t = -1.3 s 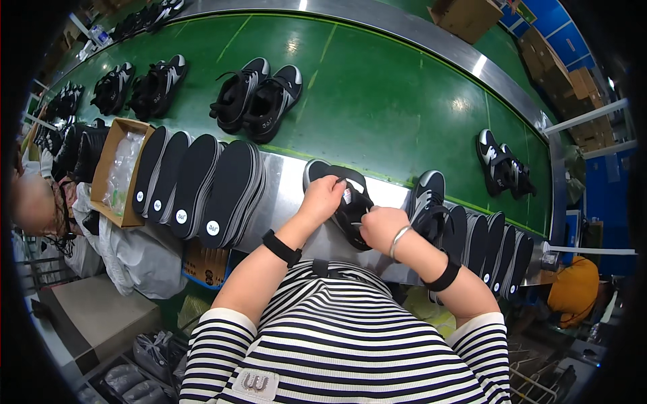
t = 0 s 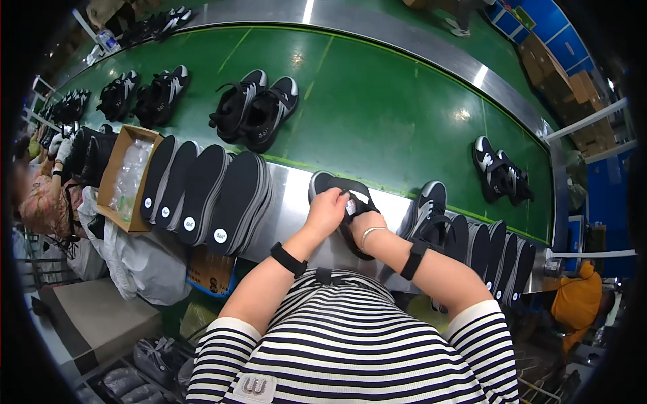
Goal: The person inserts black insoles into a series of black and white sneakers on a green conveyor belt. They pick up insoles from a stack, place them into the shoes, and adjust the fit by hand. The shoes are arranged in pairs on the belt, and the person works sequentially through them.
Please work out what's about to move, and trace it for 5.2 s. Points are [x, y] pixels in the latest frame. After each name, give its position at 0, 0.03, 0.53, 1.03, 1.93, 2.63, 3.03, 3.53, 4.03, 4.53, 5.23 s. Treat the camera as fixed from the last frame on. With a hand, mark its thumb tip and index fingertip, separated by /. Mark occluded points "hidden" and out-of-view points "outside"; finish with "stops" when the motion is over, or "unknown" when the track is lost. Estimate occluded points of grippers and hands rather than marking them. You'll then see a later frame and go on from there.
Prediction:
black and white sneaker: [346, 207] [345, 206] [350, 212] [359, 208] [358, 204] [366, 140] [362, 121] stops
black and white sneaker: [427, 214] [427, 214] [427, 214] [427, 223] [399, 210] [404, 134] [393, 120] stops
black and white sneaker: [489, 169] [489, 169] [489, 169] [489, 169] [489, 169] [489, 169] [489, 169] [490, 168] [488, 147] [354, 209] [355, 196]
black and white sneaker: [515, 178] [515, 178] [515, 178] [515, 178] [515, 178] [515, 178] [515, 178] [509, 174] [500, 166] [396, 217] [385, 219]
left hand: [347, 193]/[342, 201] [347, 193]/[341, 200] [345, 193]/[342, 200] [360, 213]/[354, 206] [370, 242]/[368, 230] [350, 210]/[342, 190] [332, 242]/[323, 212] [339, 242]/[329, 212] [356, 225]/[347, 198] [350, 242]/[327, 212] [388, 246]/[396, 211]
right hand: [361, 235]/[360, 233] [362, 235]/[362, 234] [374, 257]/[369, 246] [416, 258]/[424, 249] [380, 241]/[394, 256] [399, 169]/[401, 171] [481, 185]/[489, 176] [492, 200]/[497, 193] [489, 178]/[493, 180] [371, 263]/[377, 254] [391, 249]/[393, 232]

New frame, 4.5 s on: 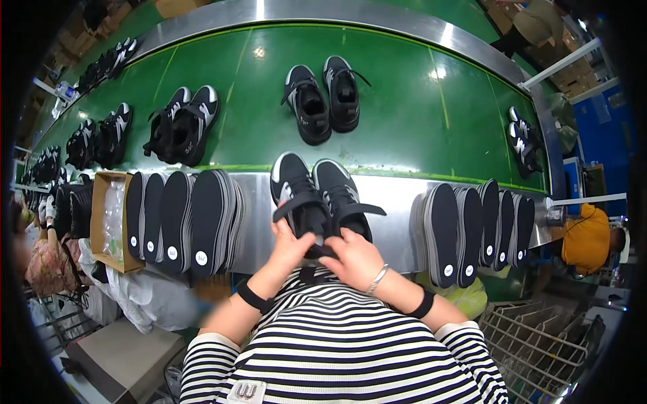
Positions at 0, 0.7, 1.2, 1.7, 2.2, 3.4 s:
black and white sneaker: [298, 202] [291, 190] stops
black and white sneaker: [342, 202] [336, 205] [350, 219] [352, 219] [339, 214] [348, 213]
black insole: [206, 221] [206, 221] [206, 221] [206, 221] [206, 221] [280, 197]
left hand: [311, 234]/[283, 208] [349, 232]/[348, 194] [341, 197]/[341, 197] [346, 198]/[344, 202] [357, 239]/[354, 233] [307, 229]/[300, 218]
right hand: [332, 254]/[337, 244] [356, 234]/[353, 215] [360, 203]/[356, 198] [359, 216]/[360, 211] [380, 238]/[385, 233] [374, 240]/[380, 223]

